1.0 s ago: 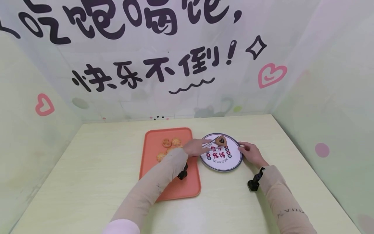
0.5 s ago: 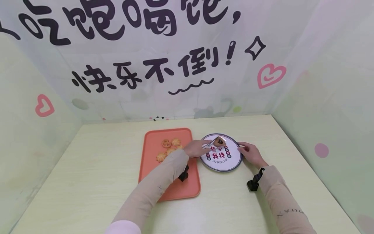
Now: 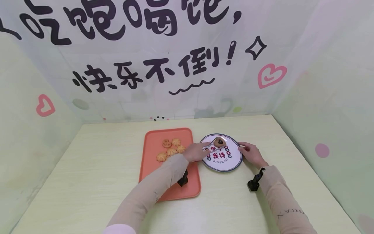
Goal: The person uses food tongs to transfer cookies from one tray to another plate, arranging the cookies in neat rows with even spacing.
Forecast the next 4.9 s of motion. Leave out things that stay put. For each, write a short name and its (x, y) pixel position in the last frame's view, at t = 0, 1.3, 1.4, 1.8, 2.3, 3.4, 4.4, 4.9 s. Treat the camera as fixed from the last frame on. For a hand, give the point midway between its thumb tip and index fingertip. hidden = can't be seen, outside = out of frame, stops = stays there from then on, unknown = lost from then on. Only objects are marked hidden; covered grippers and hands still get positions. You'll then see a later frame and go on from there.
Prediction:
metal food tongs: (212, 147) (214, 143) (214, 143) (214, 143) (215, 147) (206, 142) (186, 140) (172, 144)
left hand: (212, 148) (215, 144) (215, 143) (214, 143) (212, 147) (207, 144) (186, 141) (171, 147)

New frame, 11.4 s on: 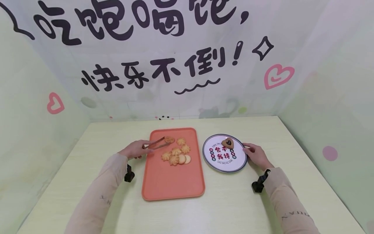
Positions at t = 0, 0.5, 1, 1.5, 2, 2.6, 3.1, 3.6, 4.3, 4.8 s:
metal food tongs: (156, 144) (159, 148) (159, 143) (163, 143) (160, 143) (159, 143) (160, 144) (160, 145) (157, 143) (162, 140)
left hand: (154, 148) (158, 150) (157, 146) (162, 145) (159, 145) (157, 146) (158, 147) (158, 148) (155, 146) (161, 142)

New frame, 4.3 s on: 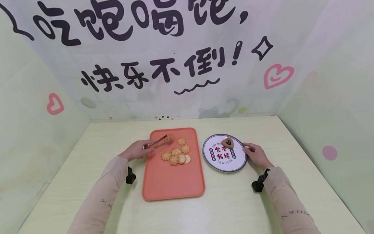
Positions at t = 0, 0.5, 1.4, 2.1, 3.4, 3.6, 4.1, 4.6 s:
metal food tongs: (157, 143) (162, 140) (195, 143) (204, 147) (190, 137) (180, 137) (170, 142) (170, 144)
round orange-brown cookie: (169, 138) (175, 136) (206, 141) (215, 147) stops
left hand: (155, 146) (161, 142) (192, 146) (204, 151) (191, 140) (182, 139) (171, 143) (169, 147)

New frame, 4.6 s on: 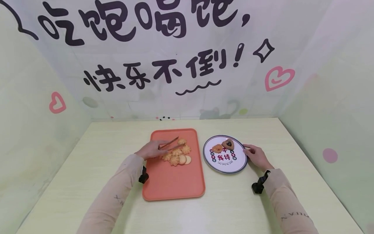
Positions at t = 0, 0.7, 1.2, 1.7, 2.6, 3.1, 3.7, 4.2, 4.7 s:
metal food tongs: (171, 145) (172, 144) (172, 144) (172, 142) (181, 142) (180, 142) stops
pale flower-shaped cookie: (182, 142) (182, 142) (182, 142) (185, 139) (190, 140) (190, 140) (190, 141) (188, 140) (188, 138)
left hand: (170, 147) (172, 147) (172, 147) (172, 144) (183, 142) (180, 144) stops

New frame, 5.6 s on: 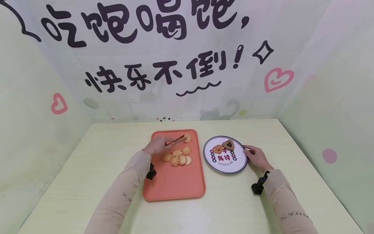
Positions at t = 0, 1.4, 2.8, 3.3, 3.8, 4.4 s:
pale flower-shaped cookie: (187, 138) (190, 136) (179, 137) (180, 140) stops

